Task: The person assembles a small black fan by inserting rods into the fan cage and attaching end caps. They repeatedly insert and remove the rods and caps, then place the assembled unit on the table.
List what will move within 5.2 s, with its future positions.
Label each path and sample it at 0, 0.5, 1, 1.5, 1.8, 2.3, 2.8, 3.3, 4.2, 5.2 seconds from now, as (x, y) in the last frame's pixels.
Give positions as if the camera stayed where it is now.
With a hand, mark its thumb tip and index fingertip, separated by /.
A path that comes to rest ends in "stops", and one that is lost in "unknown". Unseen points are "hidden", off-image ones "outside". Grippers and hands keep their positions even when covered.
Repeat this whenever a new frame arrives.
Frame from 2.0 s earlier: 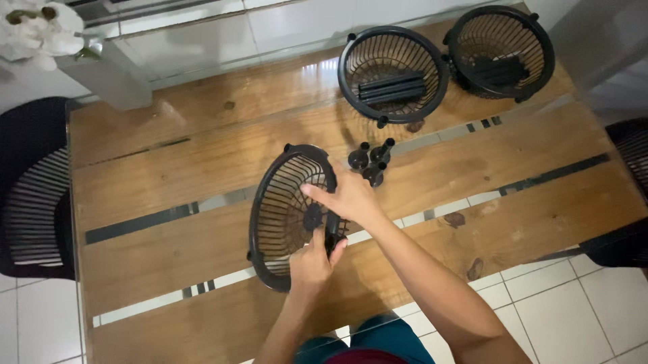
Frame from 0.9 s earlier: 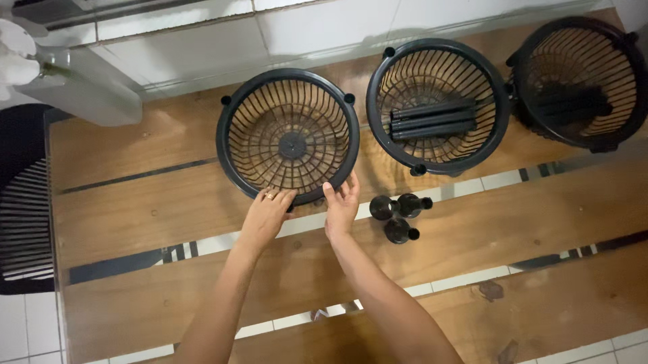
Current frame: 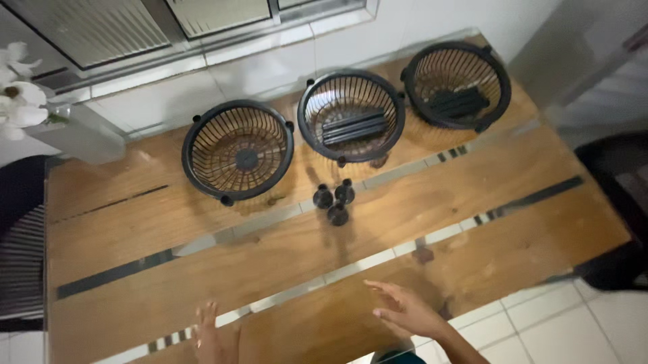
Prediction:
black round slatted basket: (239, 152) (239, 152) (239, 152) (239, 152) (239, 152) (239, 152) (239, 152) (238, 152) (190, 238) (203, 292)
black flared plastic leg: (338, 214) (338, 214) (338, 214) (332, 218) (322, 233) (307, 263) (308, 256) stops
left hand: (238, 322)/(211, 302) (342, 329)/(314, 309) (347, 249)/(330, 233) (339, 217)/(332, 207) (323, 238)/(317, 223) (306, 268)/(305, 252) (272, 205)/(278, 202) (265, 191)/(266, 185) (228, 298)/(233, 290) (178, 297)/(203, 284)
right hand: (378, 315)/(370, 283) (442, 292)/(427, 256) (388, 243)/(376, 216) (338, 223)/(330, 209) (329, 240)/(320, 225) (313, 267)/(312, 252) (319, 287)/(328, 259) (309, 315)/(308, 291) (193, 290)/(214, 246) (216, 337)/(194, 302)

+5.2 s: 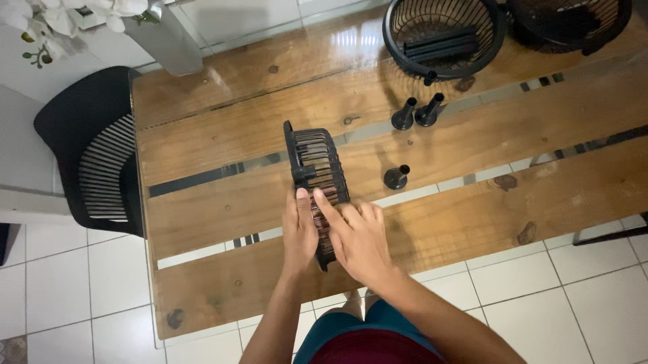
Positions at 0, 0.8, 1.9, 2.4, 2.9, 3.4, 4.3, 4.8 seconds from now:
black round slatted basket: (316, 192) (321, 185) (323, 180) (323, 192) (315, 196) (306, 184) (329, 191) (329, 178)
black flared plastic leg: (397, 177) (397, 177) (399, 173) (383, 161) (337, 189) (341, 191) (379, 168) (356, 164)
left hand: (300, 191)/(316, 185) (295, 183)/(313, 177) (297, 187)/(312, 178) (297, 194)/(314, 183) (284, 205)/(283, 185) (361, 231)/(345, 201) (319, 197)/(300, 174) (319, 192)/(302, 164)
right hand: (336, 229)/(322, 193) (404, 208)/(404, 172) (388, 175)/(397, 162) (374, 172)/(373, 147) (329, 199)/(327, 174) (334, 201)/(330, 175) (377, 183)/(375, 153) (365, 177)/(356, 152)

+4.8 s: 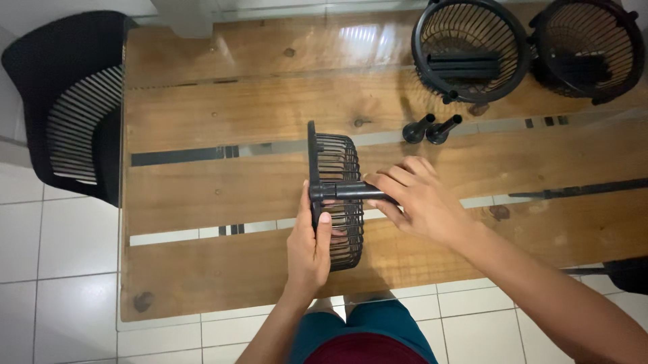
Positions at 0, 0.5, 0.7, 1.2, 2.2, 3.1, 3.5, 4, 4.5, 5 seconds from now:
black round slatted basket: (335, 200) (348, 201) (342, 204) (341, 201) (344, 192) (336, 183) (319, 186) (326, 184) (332, 192) (335, 186)
black flared plastic leg: (367, 191) (359, 192) (361, 190) (373, 186) (376, 205) (362, 228) (344, 259) (342, 255) (360, 259) (361, 248)
left hand: (322, 214)/(306, 180) (328, 213)/(315, 181) (308, 202)/(319, 181) (318, 157)/(346, 161) (322, 168)/(348, 170) (316, 196)/(339, 184) (267, 136)/(313, 143) (294, 145)/(318, 152) (299, 183)/(315, 186) (314, 199)/(323, 206)
right hand: (372, 205)/(367, 178) (369, 205)/(362, 180) (367, 204)/(362, 178) (397, 197)/(394, 170) (403, 196)/(397, 190) (383, 217)/(381, 211) (358, 260)/(359, 246) (354, 272)/(351, 255) (381, 238)/(383, 216) (340, 200)/(334, 167)

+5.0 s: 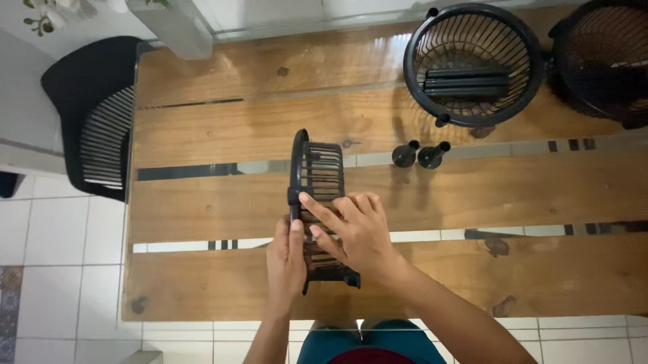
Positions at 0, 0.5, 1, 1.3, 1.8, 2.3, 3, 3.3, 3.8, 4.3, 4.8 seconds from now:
black flared plastic leg: (339, 275) (344, 261) (348, 252) (345, 250) (342, 252) (338, 271) (334, 282) (332, 281) (329, 286) (332, 280) (334, 282)
black flared plastic leg: (405, 154) (405, 154) (405, 154) (405, 154) (405, 151) (384, 200) (368, 231) (362, 214) (361, 221) (349, 214) (342, 215)
left hand: (294, 222)/(305, 228) (299, 219)/(312, 218) (294, 227)/(307, 224) (295, 225)/(308, 222) (297, 223)/(309, 219) (296, 224)/(307, 214) (302, 225)/(317, 225) (305, 227)/(319, 226) (300, 232)/(290, 201) (300, 232)/(293, 200) (305, 232)/(296, 200)
right hand: (312, 228)/(303, 195) (389, 191)/(393, 159) (410, 170)/(418, 143) (409, 166)/(426, 146) (400, 155)/(411, 149) (375, 210)/(386, 184) (378, 248)/(364, 208) (383, 234)/(326, 208) (380, 233)/(369, 201) (371, 227)/(359, 201) (362, 226)/(347, 201)

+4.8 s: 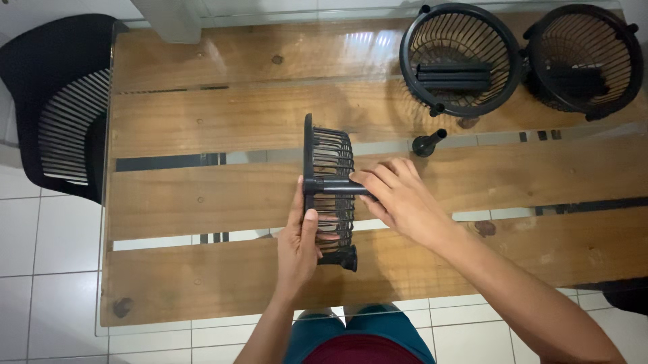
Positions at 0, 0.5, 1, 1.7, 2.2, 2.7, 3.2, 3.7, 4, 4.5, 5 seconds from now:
black round slatted basket: (329, 194) (331, 197) (339, 176) (340, 171) (342, 168) (342, 168) (339, 169) (331, 146) (328, 161) (325, 183) (326, 194)
black flared plastic leg: (338, 258) (342, 259) (354, 232) (346, 224) (368, 213) (361, 213) (358, 214) (351, 175) (351, 169) (347, 153) (342, 149)
black flared plastic leg: (352, 187) (357, 186) (366, 179) (368, 191) (366, 186) (366, 189) (363, 191) (361, 202) (350, 232) (346, 252) (344, 262)
left hand: (310, 210)/(297, 180) (289, 176)/(314, 169) (311, 140)/(336, 140) (314, 136)/(345, 147) (307, 142)/(338, 148) (308, 140)/(336, 148) (304, 142)/(334, 150) (304, 166)/(330, 166) (282, 177)/(319, 175) (305, 136)/(304, 125) (311, 177)/(291, 144)
right hand: (366, 202)/(353, 176) (368, 198)/(358, 176) (385, 181)/(385, 149) (390, 188)/(391, 174) (389, 174)/(384, 170) (381, 201)/(383, 176) (385, 185)/(381, 177) (377, 196)/(376, 181) (359, 241)/(362, 220) (357, 266)/(359, 252) (366, 262)/(362, 235)

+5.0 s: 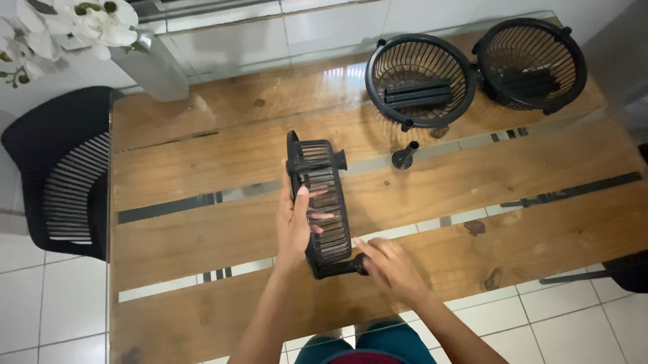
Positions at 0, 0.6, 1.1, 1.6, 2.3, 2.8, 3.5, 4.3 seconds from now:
black flared plastic leg: (326, 162) (326, 158) (333, 148) (332, 144) (333, 147) (334, 156) (332, 158) (330, 161)
black flared plastic leg: (344, 267) (348, 263) (355, 248) (356, 241) (355, 247) (356, 260) stops
black flared plastic leg: (404, 156) (404, 156) (404, 156) (404, 156) (393, 169) (396, 182) (396, 195) (372, 172)
left hand: (302, 189)/(282, 164) (313, 207)/(293, 180) (315, 206)/(292, 178) (311, 208)/(289, 183) (318, 207)/(295, 182) (318, 208)/(297, 180) (318, 205)/(296, 180) (324, 207)/(301, 181)
right hand: (365, 266)/(357, 239) (338, 218)/(317, 179) (410, 180)/(410, 148) (403, 169)/(407, 148) (394, 173)/(410, 157) (398, 186)/(428, 147) (391, 194)/(401, 176) (356, 191)/(350, 169)

